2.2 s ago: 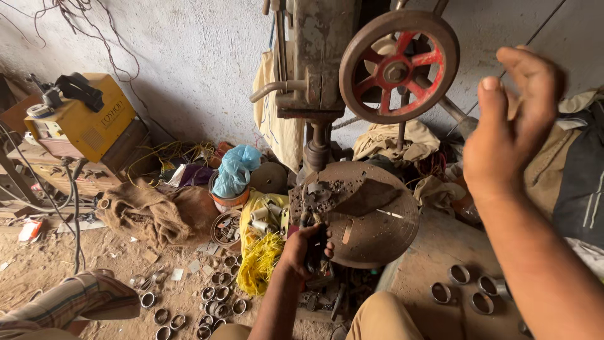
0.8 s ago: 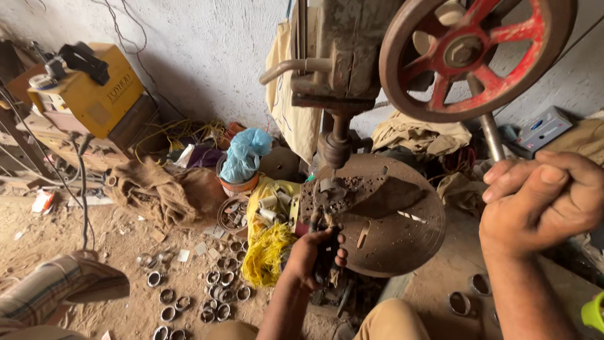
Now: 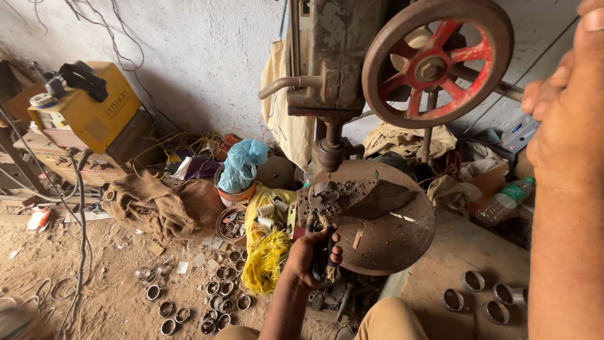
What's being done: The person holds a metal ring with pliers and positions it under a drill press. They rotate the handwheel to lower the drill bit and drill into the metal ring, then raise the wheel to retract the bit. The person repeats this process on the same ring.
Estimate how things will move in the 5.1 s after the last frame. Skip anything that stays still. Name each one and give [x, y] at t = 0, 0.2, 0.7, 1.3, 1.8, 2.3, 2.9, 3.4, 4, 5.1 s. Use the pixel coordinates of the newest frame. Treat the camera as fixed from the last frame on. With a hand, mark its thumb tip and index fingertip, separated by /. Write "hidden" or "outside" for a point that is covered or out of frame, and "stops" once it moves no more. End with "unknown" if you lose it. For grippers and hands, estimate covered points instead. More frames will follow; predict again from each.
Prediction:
drill press feed lever: [508, 91] [507, 98] [475, 136] [516, 90] [518, 92] [462, 150] [505, 111] [503, 93] [471, 137] [500, 93]
right hand: [591, 47]/[568, 35] [585, 47]/[558, 51] [529, 149]/[520, 151] outside/[593, 33] [598, 59]/[582, 38] [505, 183]/[505, 174] outside/[565, 140] [535, 50]/[533, 64] [491, 164]/[491, 162] [548, 37]/[553, 44]

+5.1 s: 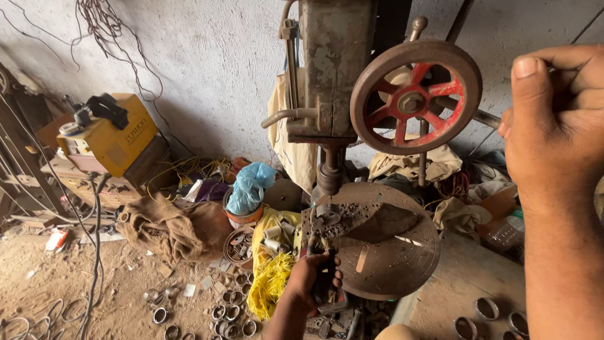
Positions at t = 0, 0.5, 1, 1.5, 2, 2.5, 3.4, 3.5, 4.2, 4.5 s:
drill press feed lever: [487, 119] [488, 123] [459, 164] [462, 165] [461, 165] [463, 167] [497, 130] [475, 159] [457, 168] [456, 167]
right hand: [525, 68]/[532, 74] [523, 80]/[527, 85] [484, 181]/[485, 178] [492, 177]/[494, 176] [497, 181]/[503, 177] [498, 186]/[502, 183] [537, 105]/[521, 115] [528, 134]/[508, 148] [491, 198]/[485, 191] [475, 177]/[492, 148]

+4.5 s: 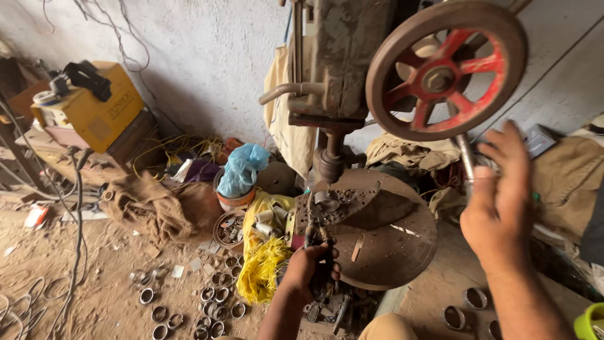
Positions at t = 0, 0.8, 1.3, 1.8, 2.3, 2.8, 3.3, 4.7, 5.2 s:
drill press feed lever: [466, 157] [457, 148] [454, 149] [454, 149] [446, 145] [448, 145] [443, 142] stops
right hand: [486, 168]/[508, 138] [441, 157]/[442, 169] [441, 151]/[446, 161] [437, 156]/[445, 175] [434, 154]/[439, 163] [435, 156]/[439, 169] [434, 154]/[438, 160] [431, 153]/[437, 162] [431, 153]/[433, 162]

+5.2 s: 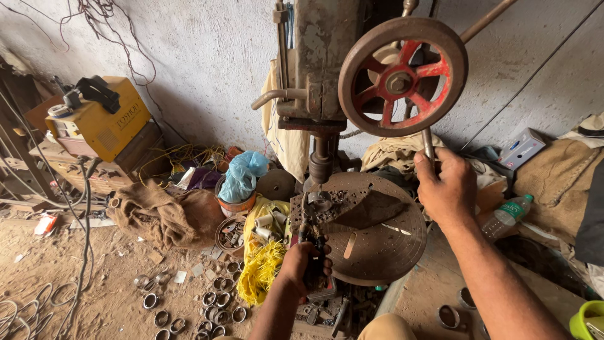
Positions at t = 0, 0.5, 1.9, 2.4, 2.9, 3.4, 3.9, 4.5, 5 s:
drill press feed lever: [428, 144] [427, 143] [427, 143] [418, 145] [446, 133] [443, 134] [491, 59] [493, 60] [488, 61]
left hand: [316, 250]/[324, 247] [316, 247]/[326, 241] [317, 241]/[320, 234] [318, 242]/[323, 235] [323, 246]/[327, 241] [320, 249]/[324, 244] [318, 254]/[329, 256] [316, 259]/[304, 245] [313, 276]/[298, 243]
right hand: [417, 154]/[420, 163] [414, 155]/[418, 165] [415, 162]/[411, 154] [406, 161]/[409, 155] [445, 139]/[461, 126] [451, 150]/[450, 152] outside/[520, 26] [530, 8]/[538, 44] outside/[520, 39]

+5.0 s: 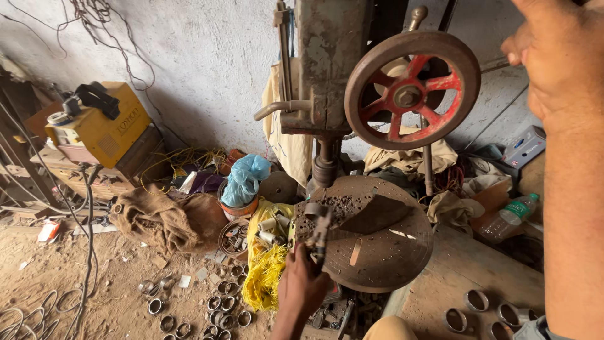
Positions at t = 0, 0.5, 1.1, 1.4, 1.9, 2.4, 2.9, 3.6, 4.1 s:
metal pliers with dark handles: [319, 243] [332, 246] [334, 242] stops
drill press feed lever: [494, 65] [490, 72] [491, 73] [494, 73] [496, 73] [500, 74] stops
left hand: [318, 282]/[302, 248] [350, 274]/[333, 255] [347, 255]/[345, 258] [343, 250]/[347, 255] [345, 247]/[351, 255] [350, 246]/[352, 257] stops
right hand: [523, 2]/[528, 42] outside/[509, 28] outside/[512, 10] [518, 4]/[519, 25] [519, 7]/[524, 40] [529, 10]/[538, 44] [523, 15]/[530, 50] [522, 17]/[532, 54] [526, 20]/[531, 63]

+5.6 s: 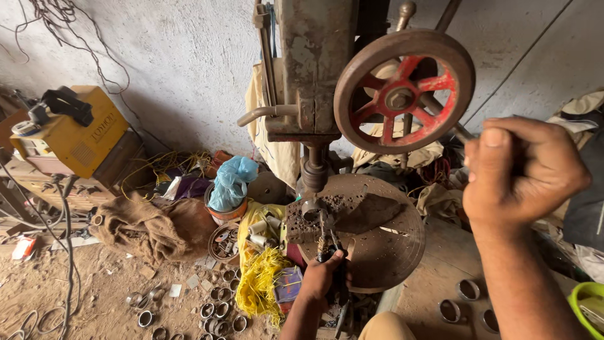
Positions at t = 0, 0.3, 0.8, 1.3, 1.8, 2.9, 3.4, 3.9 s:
drill press feed lever: [462, 132] [467, 127] [449, 155] [475, 121] [446, 159] [470, 124] [467, 126] [466, 129]
right hand: [498, 136]/[494, 138] [491, 112]/[493, 116] [486, 158]/[479, 155] [536, 96]/[512, 108] [472, 189]/[452, 197] [524, 95]/[506, 107] [512, 90]/[496, 105] [505, 94]/[488, 111]

